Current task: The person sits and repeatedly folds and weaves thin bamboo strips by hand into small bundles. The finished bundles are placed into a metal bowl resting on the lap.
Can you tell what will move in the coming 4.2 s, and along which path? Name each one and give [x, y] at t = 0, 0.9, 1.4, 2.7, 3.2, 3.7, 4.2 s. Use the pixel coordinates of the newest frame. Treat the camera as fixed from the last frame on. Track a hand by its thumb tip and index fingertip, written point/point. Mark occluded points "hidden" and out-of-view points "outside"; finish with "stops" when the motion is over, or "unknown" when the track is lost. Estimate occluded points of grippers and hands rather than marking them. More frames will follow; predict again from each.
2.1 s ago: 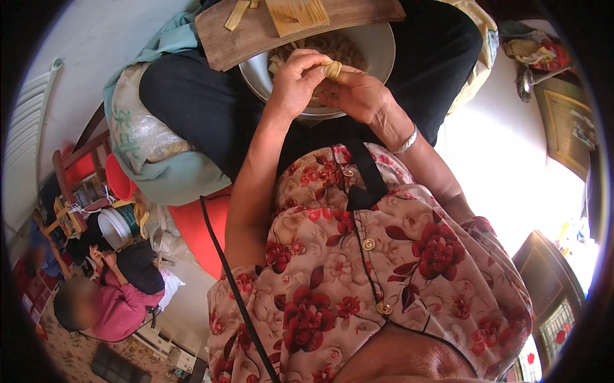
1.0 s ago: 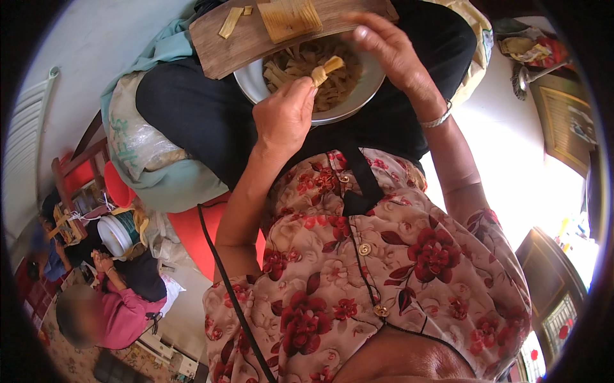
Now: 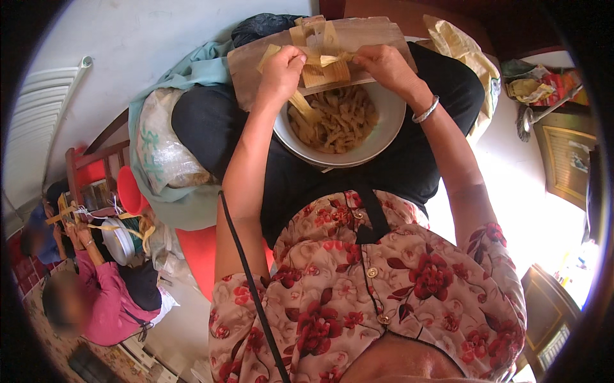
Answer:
pale yellow bamboo strip: [305, 81] [361, 119] [355, 111] [314, 120] [337, 114] stops
bow-shaped knotted bamboo strip: [336, 58] [353, 71] stops
left hand: [300, 56]/[301, 58] [335, 101]/[350, 108] [344, 118]/[347, 107] [301, 94]/[315, 91] [323, 123]/[324, 113] [334, 116]/[333, 105] [329, 112]/[327, 95]
right hand: [356, 60]/[358, 58] [352, 116]/[336, 126] [350, 112]/[353, 115] [329, 163]/[314, 149] [334, 123]/[329, 105] [341, 114]/[332, 111] [345, 116]/[332, 113]

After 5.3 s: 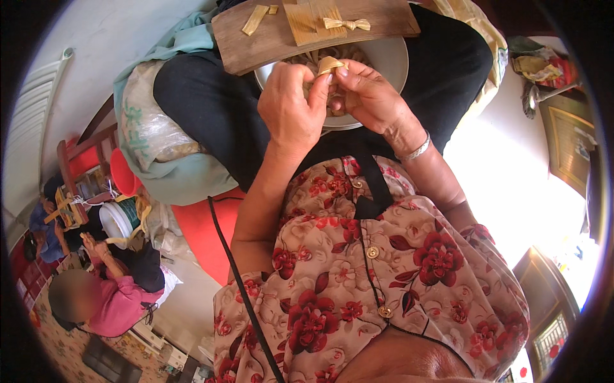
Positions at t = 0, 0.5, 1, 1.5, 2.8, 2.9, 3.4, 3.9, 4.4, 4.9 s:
pale yellow bamboo strip: [329, 66] [336, 62] [343, 50] [346, 75] [329, 51] [329, 50] [342, 51] [344, 68] [334, 53] [331, 50]
left hand: [323, 75]/[310, 78] [326, 70]/[319, 73] [302, 65]/[302, 56] [325, 82]/[313, 80] [329, 55]/[322, 40] [326, 56]/[316, 53] [328, 62]/[323, 48] [333, 68]/[335, 69] [330, 52]/[333, 49] [317, 55]/[319, 54]
right hand: [340, 67]/[325, 71] [340, 71]/[331, 68] [377, 59]/[375, 59] [371, 70]/[371, 70] [339, 45]/[336, 48] [333, 48]/[326, 44] [359, 53]/[359, 63] [356, 73]/[359, 70] [336, 54]/[332, 53] [349, 41]/[338, 39]

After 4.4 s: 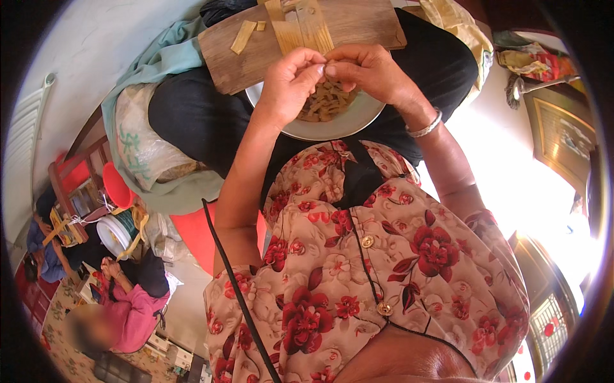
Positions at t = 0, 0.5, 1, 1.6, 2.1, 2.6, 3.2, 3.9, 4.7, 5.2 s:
pale yellow bamboo strip: [325, 67] [322, 62] [329, 84] [316, 85] [322, 82] [314, 91] [326, 96] [334, 101] hidden hidden
left hand: [321, 66]/[324, 62] [308, 67]/[310, 66] [317, 82]/[321, 78] [311, 91]/[321, 87] [316, 96]/[325, 103] [319, 102]/[320, 122] [321, 100]/[322, 119] [363, 119]/[362, 122] [323, 128]/[321, 125] [333, 129]/[332, 122]
right hand: [328, 69]/[323, 65] [340, 54]/[328, 50] [339, 84]/[332, 79] [339, 100]/[335, 88] [328, 98]/[321, 89] [334, 104]/[323, 96] [343, 105]/[332, 96] [345, 100]/[342, 94] [308, 99]/[308, 94] [372, 150]/[358, 146]

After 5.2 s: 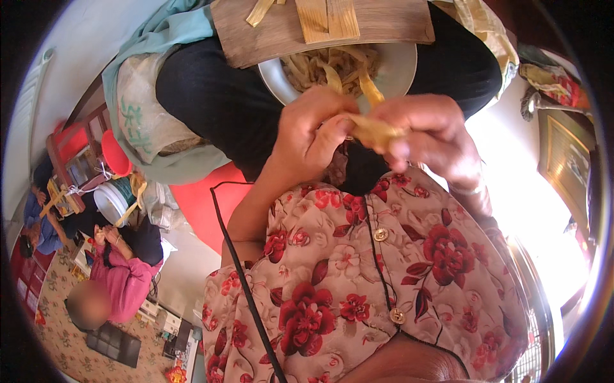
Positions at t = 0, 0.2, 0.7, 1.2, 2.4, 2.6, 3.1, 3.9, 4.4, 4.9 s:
long pale yellow bamboo strip: [372, 129] [358, 156] [320, 113] [329, 136] [280, 76] [281, 79] [373, 83] [363, 33] [361, 61] [353, 42]
left hand: [349, 121]/[347, 112] [260, 144]/[276, 150] [314, 126]/[325, 89] [267, 88]/[268, 86] [310, 101]/[310, 101] [325, 97]/[321, 84] [366, 86]/[357, 91] [363, 56]/[368, 54] [357, 71]/[359, 48] [344, 42]/[349, 54]
right hand: [388, 152]/[373, 144] [417, 174]/[416, 155] [367, 167]/[374, 132] [397, 146]/[399, 143] [329, 58]/[324, 48] [345, 78]/[341, 67] [375, 70]/[379, 77] [356, 29]/[356, 15] [364, 55]/[345, 56] [361, 48]/[361, 43]

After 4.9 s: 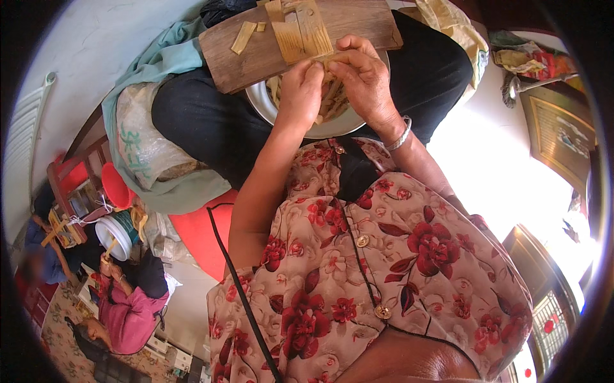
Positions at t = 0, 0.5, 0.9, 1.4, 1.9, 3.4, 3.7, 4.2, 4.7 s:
long pale yellow bamboo strip: [326, 60] [323, 74] [329, 86] [324, 74] [303, 38] [329, 65] [333, 85] [328, 71] [330, 85]
left hand: [318, 62]/[325, 72] [309, 88]/[305, 83] [313, 94]/[313, 107] [316, 75]/[320, 87] [287, 38]/[292, 39] [334, 81]/[336, 78] [323, 93]/[327, 76] [330, 79]/[328, 79] [325, 99]/[320, 98]
right hand: [333, 64]/[333, 60] [335, 73]/[336, 70] [353, 83]/[359, 88] [335, 67]/[329, 69] [323, 34]/[322, 34] [338, 61]/[329, 54] [330, 79]/[321, 95] [334, 83]/[328, 78] [341, 60]/[336, 61]

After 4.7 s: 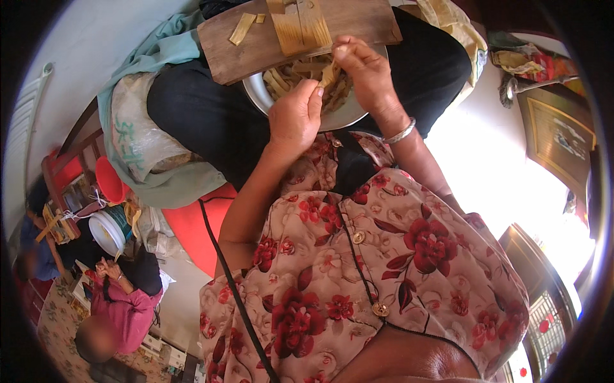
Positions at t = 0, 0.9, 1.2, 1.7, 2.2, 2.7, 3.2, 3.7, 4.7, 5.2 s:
long pale yellow bamboo strip: [327, 77] [325, 64] [303, 35] [297, 48] [321, 118] [332, 50] [332, 76] [316, 65] [303, 35] [295, 52]
left hand: [322, 91]/[318, 90] [317, 65]/[318, 70] [286, 36]/[290, 35] [293, 47]/[296, 51] [309, 53]/[311, 65] [336, 65]/[339, 61] [330, 85]/[328, 68] [314, 65]/[322, 78] [286, 35]/[291, 33] [290, 44]/[291, 47]
right hand: [339, 53]/[333, 53] [336, 53]/[333, 56] [321, 29]/[321, 30] [314, 51]/[312, 36] [324, 135]/[323, 141] [334, 53]/[325, 43] [329, 73]/[316, 80] [326, 66]/[325, 62] [326, 32]/[323, 32] [311, 35]/[310, 28]

